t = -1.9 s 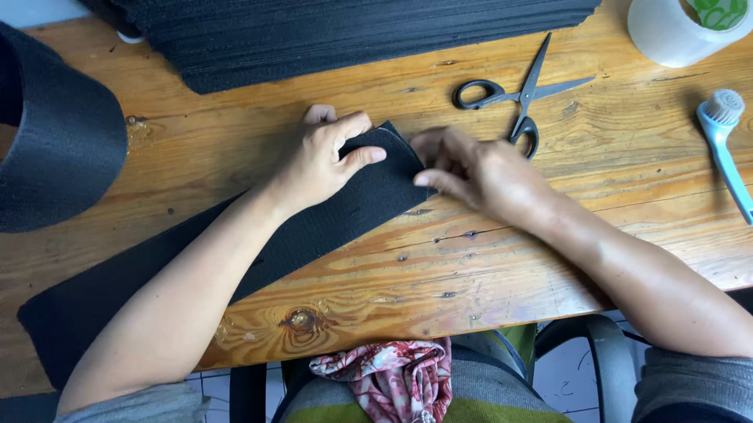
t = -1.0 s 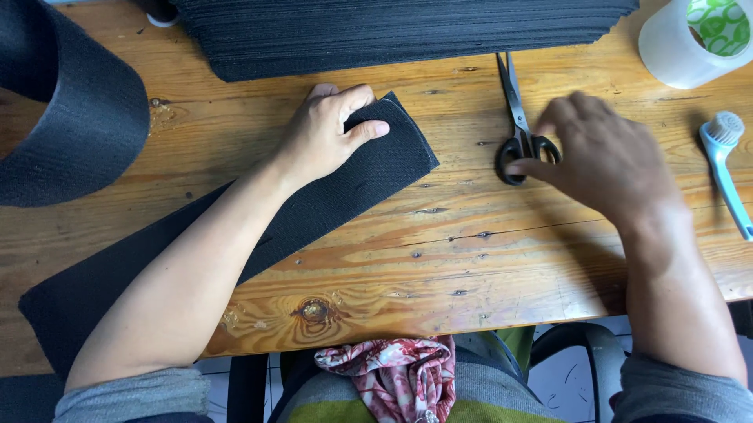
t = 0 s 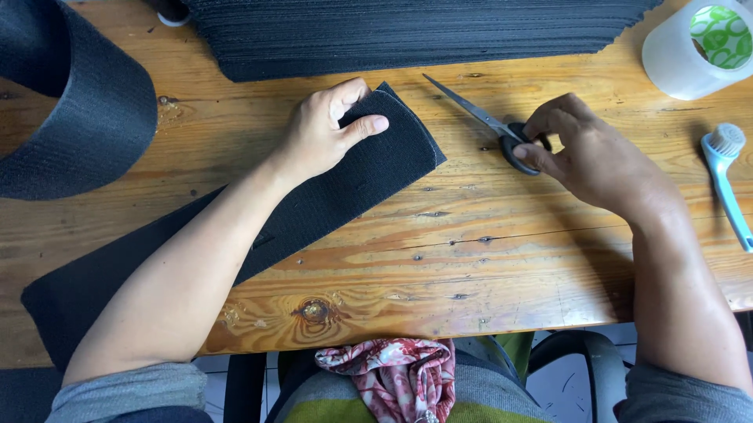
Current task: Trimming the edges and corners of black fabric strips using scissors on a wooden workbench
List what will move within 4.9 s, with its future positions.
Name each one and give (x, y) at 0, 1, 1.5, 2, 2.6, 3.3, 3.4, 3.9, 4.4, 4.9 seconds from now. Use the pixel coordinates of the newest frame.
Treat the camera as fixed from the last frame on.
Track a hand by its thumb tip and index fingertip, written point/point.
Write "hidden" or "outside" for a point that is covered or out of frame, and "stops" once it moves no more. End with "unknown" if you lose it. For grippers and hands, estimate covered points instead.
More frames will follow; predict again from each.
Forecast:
black-handled scissors: (499, 128) (462, 122) (463, 123) (468, 119) (549, 119) stops
left hand: (386, 118)/(358, 119) (382, 117)/(353, 115) (386, 121)/(361, 114) (381, 113)/(352, 114) (387, 115)/(357, 117) (383, 113)/(367, 120) (382, 110)/(367, 119) (369, 96)/(376, 114) (388, 115)/(367, 118) (391, 135)/(356, 120)
right hand: (522, 150)/(529, 137) (480, 170)/(440, 176) (474, 175)/(443, 161) (473, 166)/(471, 163) (516, 145)/(511, 131) (426, 167)/(431, 175) stops

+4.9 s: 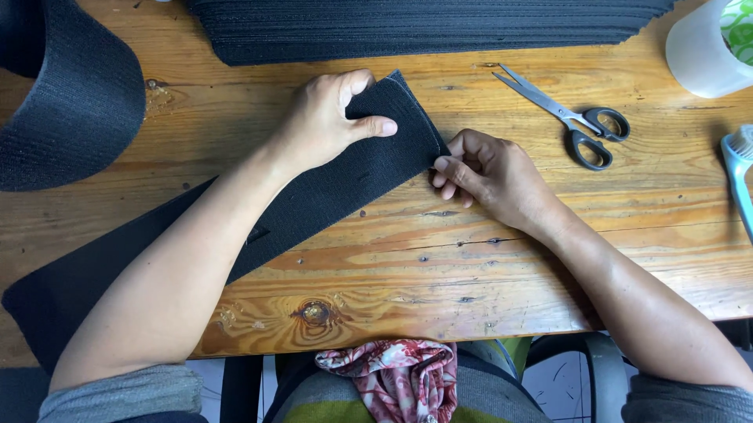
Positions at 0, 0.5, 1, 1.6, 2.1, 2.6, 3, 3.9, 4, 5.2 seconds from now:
left hand: (397, 128)/(360, 110) (397, 126)/(368, 110) (396, 124)/(373, 110) (391, 100)/(344, 106) (390, 91)/(343, 109) (390, 89)/(346, 110) (395, 117)/(378, 115) (395, 113)/(356, 117) (395, 113)/(374, 117) (392, 110)/(345, 112)
right hand: (438, 162)/(443, 172) (437, 165)/(445, 170) (433, 163)/(447, 171) (435, 156)/(448, 171) (436, 156)/(447, 168) (436, 158)/(447, 169) (436, 157)/(448, 169) (436, 154)/(446, 168) (437, 152)/(443, 158) (432, 149)/(441, 155)

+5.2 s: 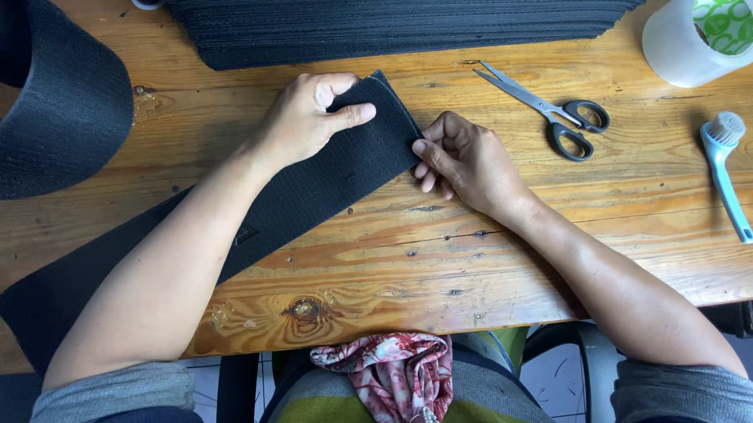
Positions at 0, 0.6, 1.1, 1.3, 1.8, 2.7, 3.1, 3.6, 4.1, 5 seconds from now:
left hand: (375, 107)/(329, 111) (376, 96)/(388, 94) (380, 130)/(378, 99) (382, 128)/(379, 99) (380, 129)/(375, 107) (379, 127)/(373, 107) (380, 125)/(364, 109) (383, 118)/(362, 106) (376, 127)/(371, 91) (378, 128)/(372, 77)
right hand: (416, 144)/(425, 150) (417, 144)/(426, 150) (429, 137)/(425, 147) (439, 136)/(421, 142) (440, 138)/(422, 147) (420, 133)/(416, 143) (421, 132)/(414, 126) (424, 139)/(415, 131) (421, 155)/(422, 147) (429, 144)/(424, 146)

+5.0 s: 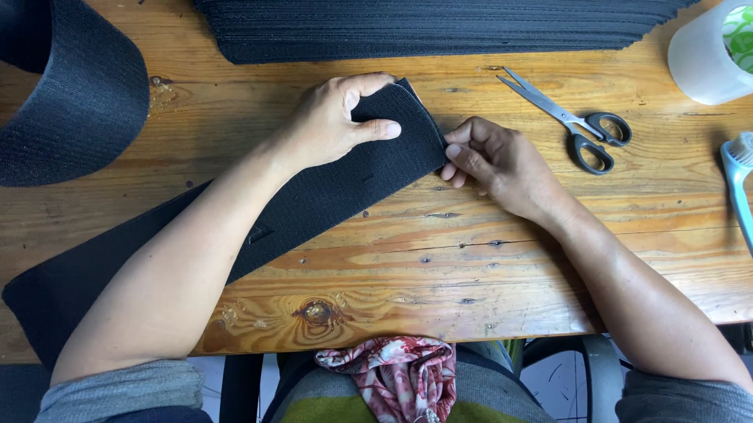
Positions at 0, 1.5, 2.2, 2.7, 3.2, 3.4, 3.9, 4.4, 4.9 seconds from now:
black-handled scissors: (568, 119) (568, 119) (568, 109) (571, 115) (505, 118) (504, 136) (462, 156) (453, 152) (441, 130)
layered black fabric strip with logo: (262, 230) (266, 229) (267, 230) (267, 237) (259, 243) (259, 242) (253, 238) (245, 228) (241, 229)
left hand: (398, 131)/(394, 78) (402, 130)/(406, 103) (403, 127)/(405, 99) (399, 121)/(391, 112) (387, 127)/(377, 123) (388, 127)/(376, 122) (377, 115)/(373, 108) (359, 84)/(354, 72) (357, 81)/(351, 69)
right hand: (450, 150)/(444, 152) (553, 119)/(553, 121) (596, 156)/(607, 120) (606, 137)/(608, 126) (525, 151)/(526, 140) (517, 181)/(514, 163) (466, 202)/(474, 198) (458, 197)/(461, 195) (439, 178)/(446, 178)

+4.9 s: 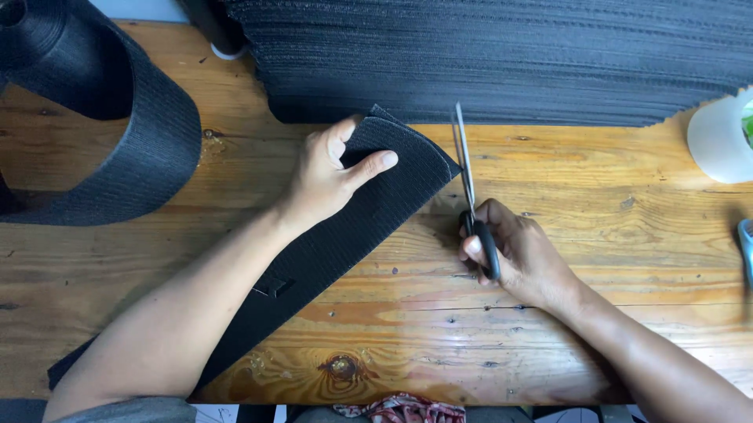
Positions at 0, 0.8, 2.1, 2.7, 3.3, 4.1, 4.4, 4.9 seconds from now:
black-handled scissors: (469, 194) (466, 198) (559, 191) (699, 214) stops
layered black fabric strip with logo: (277, 284) (276, 284) (276, 283) (349, 271) (374, 258) (465, 203) (484, 196) (489, 187)
left hand: (396, 151)/(390, 137) (399, 152)/(385, 121) (393, 159)/(390, 133) (494, 187)/(492, 151) (521, 207)/(551, 154) (294, 194)/(299, 178) (275, 171)/(280, 177) (300, 174)/(292, 170)
right hand: (465, 240)/(470, 237) (467, 246)/(472, 242) (570, 228)/(581, 212) (576, 179)/(561, 171) (537, 200)/(568, 225) (649, 184)/(651, 198) (671, 179)/(669, 187) (676, 176)/(675, 181)

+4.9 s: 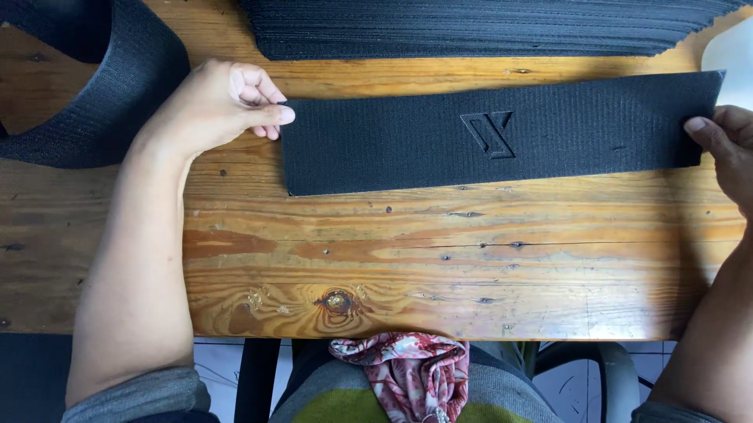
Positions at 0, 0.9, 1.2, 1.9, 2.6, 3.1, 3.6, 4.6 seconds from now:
layered black fabric strip with logo: (491, 135) (494, 136) (494, 133) (494, 132) (414, 160) (387, 166) (395, 167) (393, 170)
left hand: (294, 119)/(285, 115) (295, 126)/(284, 119) (294, 124)/(283, 119) (292, 124)/(283, 119) (203, 168)/(195, 167) (175, 176)/(166, 163) (185, 177)/(175, 170) (182, 181)/(174, 157)
right hand: (693, 122)/(692, 128) (701, 113)/(696, 123) (702, 109)/(701, 128) (702, 111)/(698, 123) (622, 132)/(644, 161) (594, 139)/(610, 158) (604, 134)/(629, 164) (610, 136)/(641, 166)

